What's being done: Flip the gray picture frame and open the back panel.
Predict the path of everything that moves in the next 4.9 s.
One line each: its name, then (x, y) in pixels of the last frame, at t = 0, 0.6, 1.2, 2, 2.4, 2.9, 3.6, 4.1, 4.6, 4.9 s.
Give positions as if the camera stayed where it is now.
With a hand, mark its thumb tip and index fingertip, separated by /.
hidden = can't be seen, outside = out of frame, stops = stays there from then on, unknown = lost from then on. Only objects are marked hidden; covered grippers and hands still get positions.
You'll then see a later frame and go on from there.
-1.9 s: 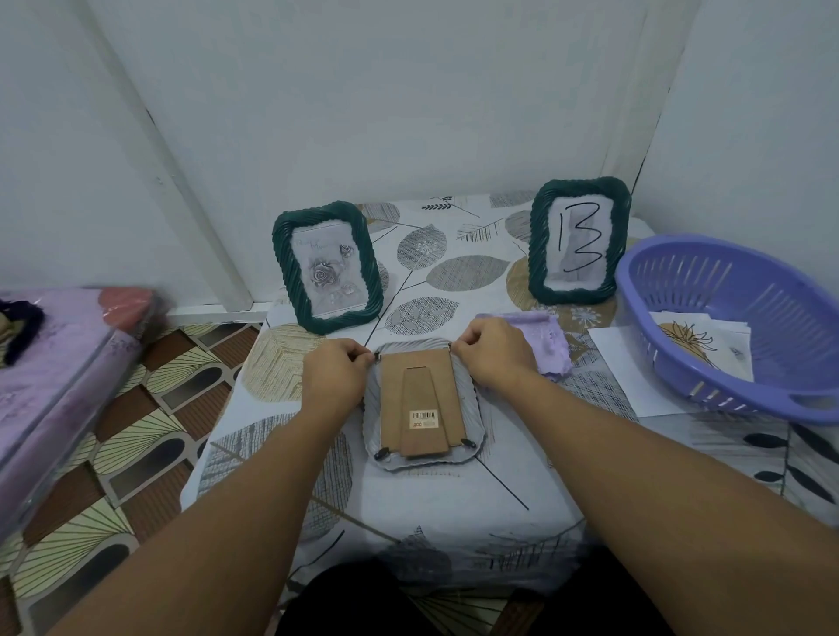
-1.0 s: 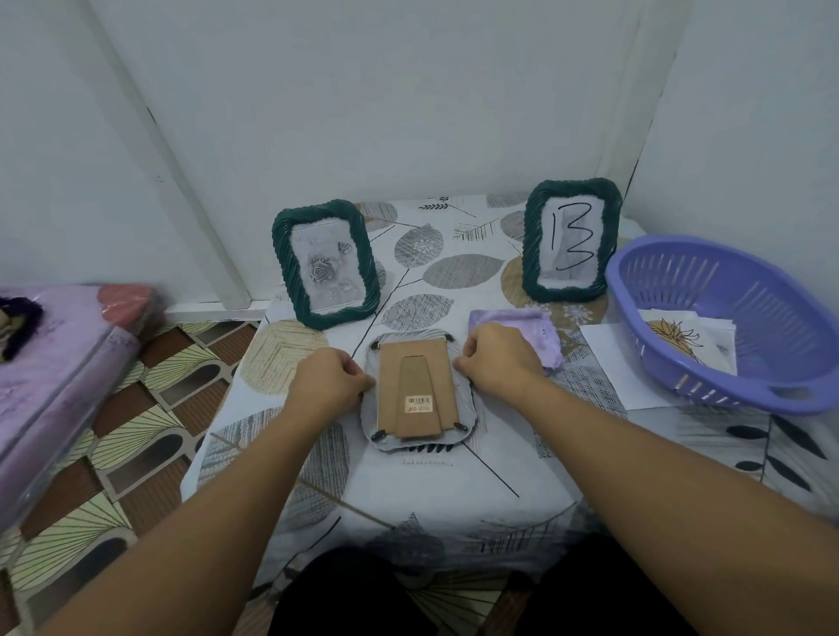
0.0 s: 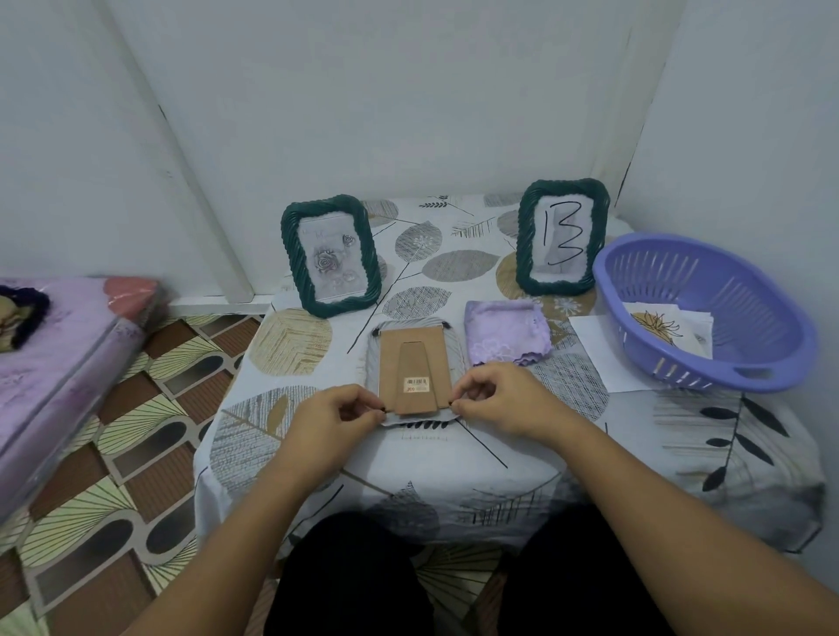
brown cardboard back panel: (414, 368) (414, 368) (414, 368) (414, 368) (414, 368) (414, 368) (404, 371) (406, 366) (406, 362) (400, 350)
left hand: (384, 414)/(382, 414) (378, 407)/(389, 416) (376, 409)/(392, 418) (375, 409)/(392, 418) (366, 365)/(356, 366) (362, 369)/(356, 373) (363, 369)/(357, 375) (363, 364)/(356, 369) (380, 350)/(377, 371) (374, 342)/(378, 356)
right hand: (456, 407)/(454, 405) (455, 407)/(452, 405) (456, 408)/(449, 406) (459, 408)/(448, 418) (458, 369)/(464, 360) (454, 375)/(458, 362) (385, 368)/(423, 337) (384, 369)/(433, 339) (377, 357)/(429, 339) (392, 345)/(436, 325)

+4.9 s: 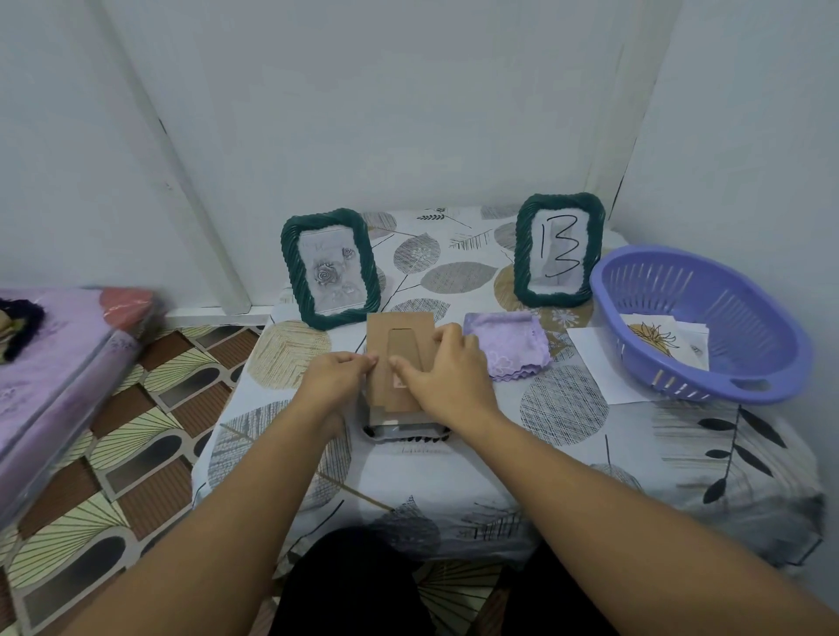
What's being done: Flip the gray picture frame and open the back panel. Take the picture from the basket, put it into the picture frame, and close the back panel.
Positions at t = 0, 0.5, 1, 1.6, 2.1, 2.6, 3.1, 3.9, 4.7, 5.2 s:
brown cardboard back panel: (401, 363) (426, 359) (480, 365) (507, 377) (516, 385) stops
white paper sheet: hidden (410, 386) (410, 386) (410, 386) (410, 386) (411, 383) (410, 383) (411, 357) (556, 336) (616, 353)
purple plastic basket: (699, 323) (699, 323) (699, 323) (699, 323) (699, 323) (699, 323) (699, 323) (699, 323) (704, 321) (717, 317)
left hand: (374, 355)/(378, 368) (379, 348)/(377, 356) (358, 377)/(358, 382) (361, 378)/(359, 384) (362, 376)/(358, 380) (398, 382)/(365, 384) (401, 390)/(372, 386) (389, 356)/(377, 365) (508, 331)/(503, 348) (562, 344)/(557, 357)
right hand: (393, 358)/(436, 338) (426, 359)/(445, 337) (483, 361)/(497, 342) (507, 378)/(539, 360) (473, 372)/(476, 363) (428, 381)/(449, 373) (424, 394)/(444, 374) (434, 349)/(441, 360) (604, 317)/(616, 304) (679, 352)/(690, 362)

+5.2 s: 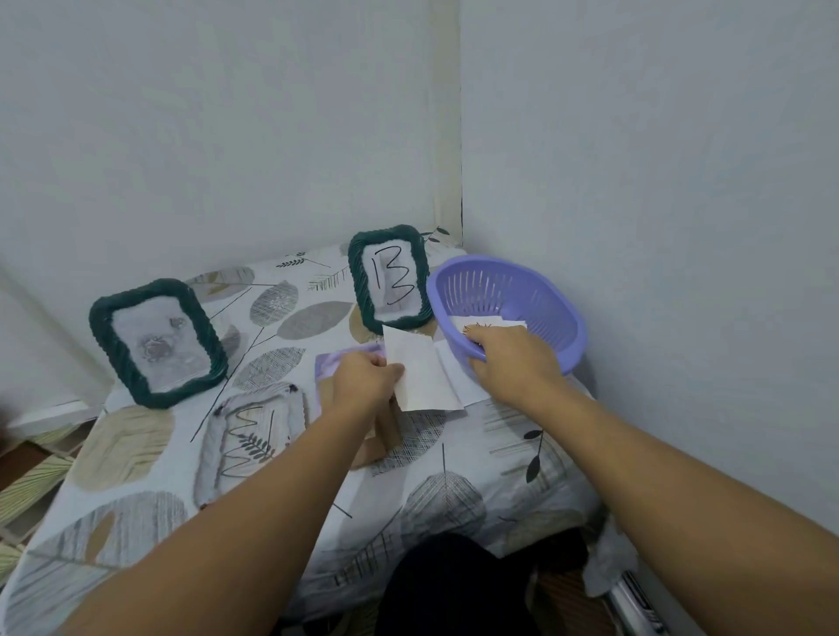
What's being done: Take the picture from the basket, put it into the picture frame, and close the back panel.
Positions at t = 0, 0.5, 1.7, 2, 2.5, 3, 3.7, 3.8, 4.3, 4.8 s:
white paper sheet: (422, 370) (447, 364) (449, 383) stops
picture with orange plant drawing: (477, 327) (477, 327) (478, 344) (478, 344) (479, 334) (470, 313) (374, 298) (363, 309) (276, 386) (251, 432)
left hand: (397, 367)/(389, 382) (434, 363)/(428, 371) (440, 327)/(429, 344) (442, 326)/(432, 342) (444, 325)/(432, 342) (442, 321)/(427, 336) (357, 290)/(367, 290) (339, 293)/(347, 292) (249, 365)/(259, 371) (224, 415)/(205, 425)
right hand: (482, 355)/(485, 363) (478, 357)/(482, 366) (491, 344)/(505, 334) (492, 371)/(511, 331) (515, 345)/(511, 341) (507, 317)/(501, 324) (392, 300)/(407, 309) (394, 289)/(401, 301) (300, 377)/(301, 379) (268, 419)/(281, 419)

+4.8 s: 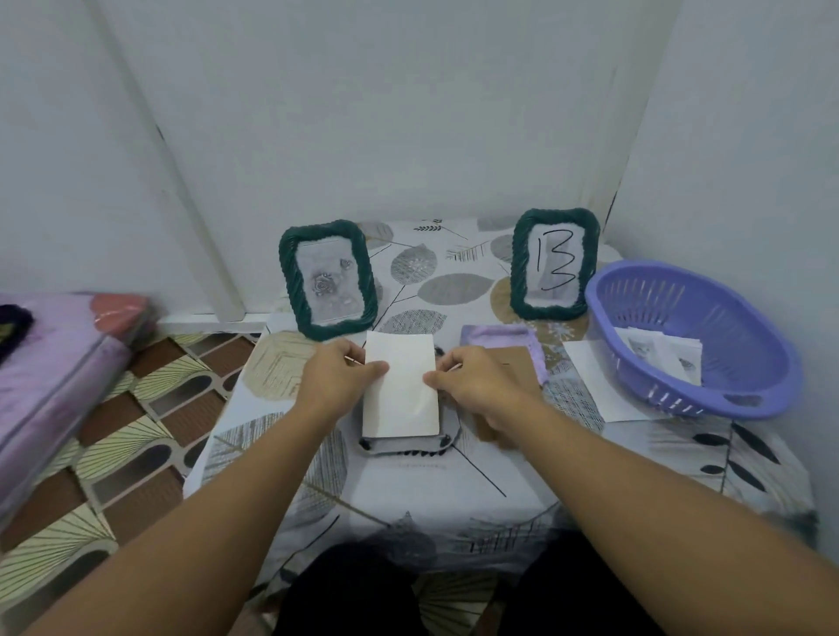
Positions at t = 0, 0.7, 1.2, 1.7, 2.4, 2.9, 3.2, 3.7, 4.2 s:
picture with orange plant drawing: (400, 384) (400, 389) (400, 393) (403, 393) (408, 394) (410, 393) (408, 391) (408, 392) (413, 402)
left hand: (387, 361)/(368, 367) (386, 374)/(370, 377) (392, 388)/(372, 376) (390, 390)/(370, 374) (395, 392)/(372, 371) (398, 392)/(377, 370) (395, 390)/(373, 376) (395, 390)/(372, 379) (357, 369)/(353, 371)
right hand: (424, 376)/(436, 379) (428, 384)/(437, 375) (427, 390)/(436, 373) (421, 391)/(429, 371) (425, 393)/(433, 367) (430, 394)/(432, 367) (432, 394)/(434, 371) (433, 393)/(433, 371) (452, 358)/(455, 357)

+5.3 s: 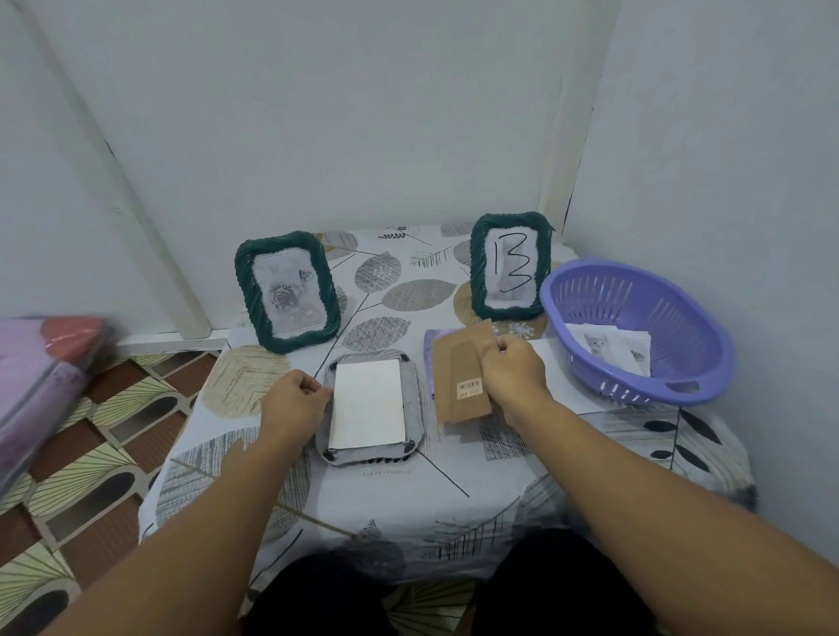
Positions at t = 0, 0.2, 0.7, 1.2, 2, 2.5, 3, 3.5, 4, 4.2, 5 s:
brown cardboard back panel: (467, 372) (454, 361) (370, 369) (364, 396) (367, 401) stops
left hand: (325, 386)/(321, 391) (326, 384)/(317, 385) (343, 359)/(340, 368) (341, 385)/(330, 392) (346, 390)/(335, 400) (345, 395)/(330, 398) (355, 415)/(337, 395) (355, 416)/(337, 394) (343, 385)/(332, 382) (351, 386)/(339, 380) (354, 396)/(341, 373)
right hand: (492, 335)/(484, 347) (482, 330)/(469, 340) (389, 343)/(388, 356) (382, 387)/(390, 378) (393, 382)/(394, 381) (395, 386)/(397, 379) (387, 391)/(398, 376) (387, 392)/(398, 368) (385, 395)/(398, 374) (388, 394)/(399, 369) (388, 400)/(397, 395)

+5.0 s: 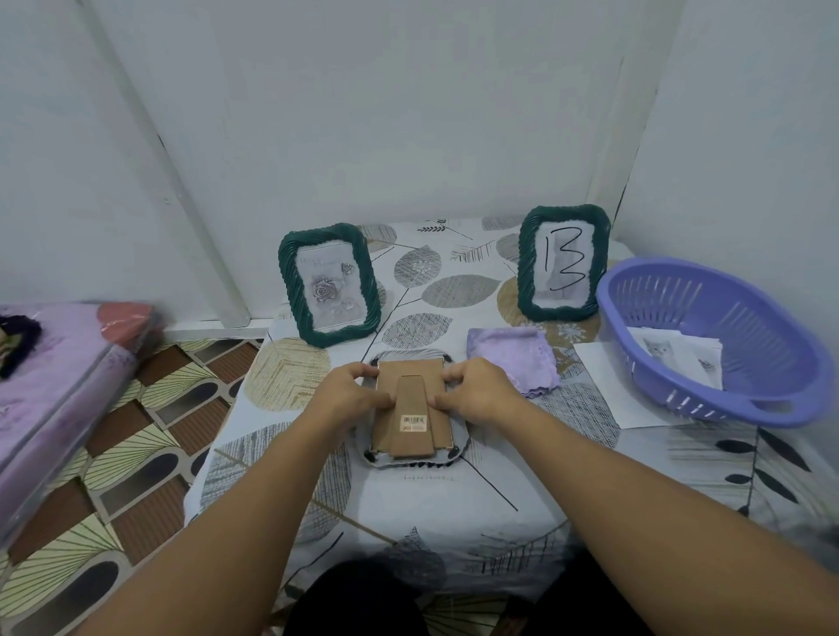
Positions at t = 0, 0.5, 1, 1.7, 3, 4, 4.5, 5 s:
left hand: (395, 395)/(382, 370) (395, 394)/(373, 373) (396, 393)/(374, 360) (397, 399)/(380, 365) (396, 394)/(382, 364) (397, 398)/(380, 362) (394, 390)/(382, 363) (374, 443)/(376, 441)
right hand: (431, 401)/(439, 395) (432, 399)/(452, 366) (432, 398)/(444, 365) (432, 399)/(447, 361) (432, 399)/(447, 361) (432, 401)/(434, 367) (432, 398)/(441, 358) (393, 441)/(396, 408)

